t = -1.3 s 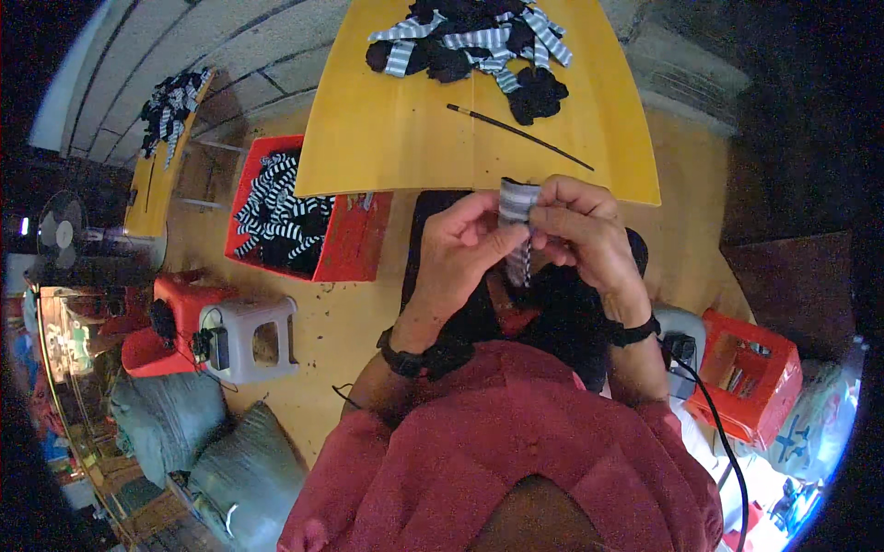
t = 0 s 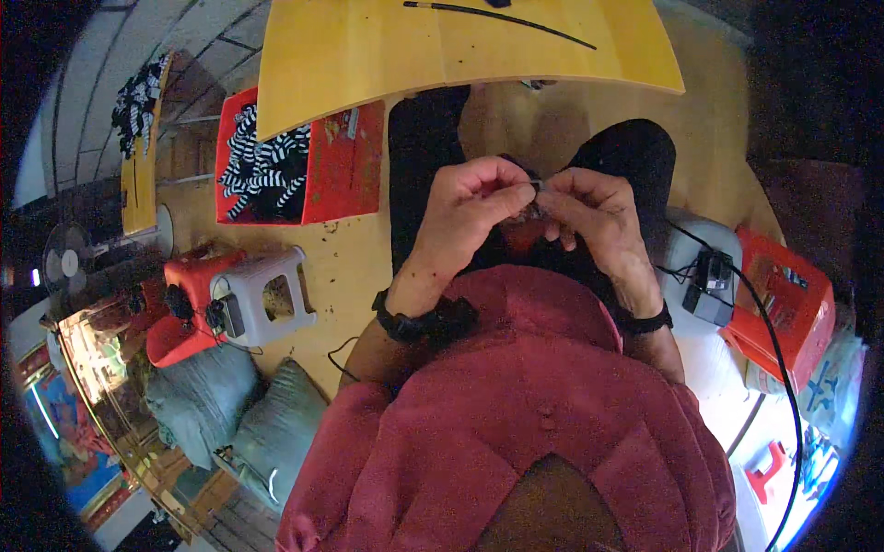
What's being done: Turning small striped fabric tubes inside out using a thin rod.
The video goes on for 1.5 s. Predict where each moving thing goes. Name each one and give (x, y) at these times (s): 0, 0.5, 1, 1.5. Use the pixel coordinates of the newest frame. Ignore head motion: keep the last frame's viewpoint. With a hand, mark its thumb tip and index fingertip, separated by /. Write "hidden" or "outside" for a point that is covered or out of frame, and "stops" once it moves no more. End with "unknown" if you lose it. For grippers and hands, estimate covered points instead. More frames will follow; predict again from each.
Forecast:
grey and white striped fabric tube: (532, 201) (527, 215) (512, 203) (507, 201)
left hand: (529, 195)/(530, 191) (524, 208)/(522, 208) (517, 223)/(510, 217) (497, 213)/(489, 202)
right hand: (544, 194)/(542, 200) (535, 212)/(534, 219) (532, 217)/(526, 217) (520, 236)/(520, 232)

